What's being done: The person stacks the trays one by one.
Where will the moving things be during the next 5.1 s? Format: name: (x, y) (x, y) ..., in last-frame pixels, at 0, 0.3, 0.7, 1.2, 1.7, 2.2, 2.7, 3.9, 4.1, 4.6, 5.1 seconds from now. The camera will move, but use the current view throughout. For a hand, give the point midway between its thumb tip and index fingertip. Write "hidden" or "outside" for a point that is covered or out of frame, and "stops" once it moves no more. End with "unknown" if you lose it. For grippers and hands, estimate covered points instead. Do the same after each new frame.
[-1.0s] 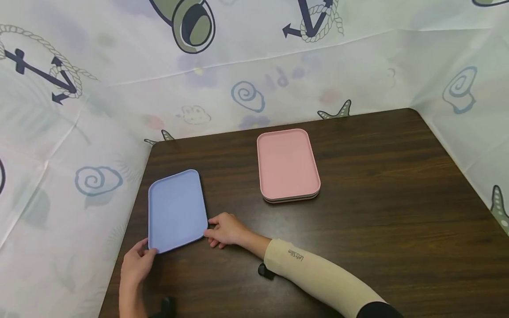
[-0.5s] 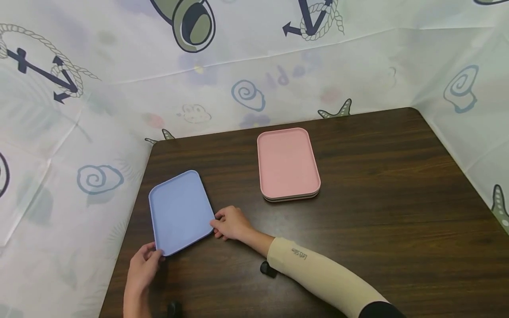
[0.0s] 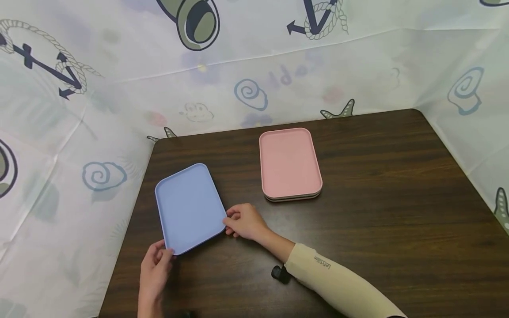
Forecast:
blue plastic tray: (190, 208) (200, 202) (222, 190) (258, 185) (286, 189) (295, 190) (296, 189) (290, 169) (289, 166) (290, 164) (290, 161)
left hand: (164, 244) (174, 239) (194, 227) (224, 219) (249, 217) (258, 217) (259, 216) (257, 197) (256, 194) (257, 190) (258, 189)
right hand: (218, 219) (230, 214) (254, 209) (288, 211) (312, 219) (321, 219) (322, 218) (315, 191) (314, 189) (314, 184) (314, 181)

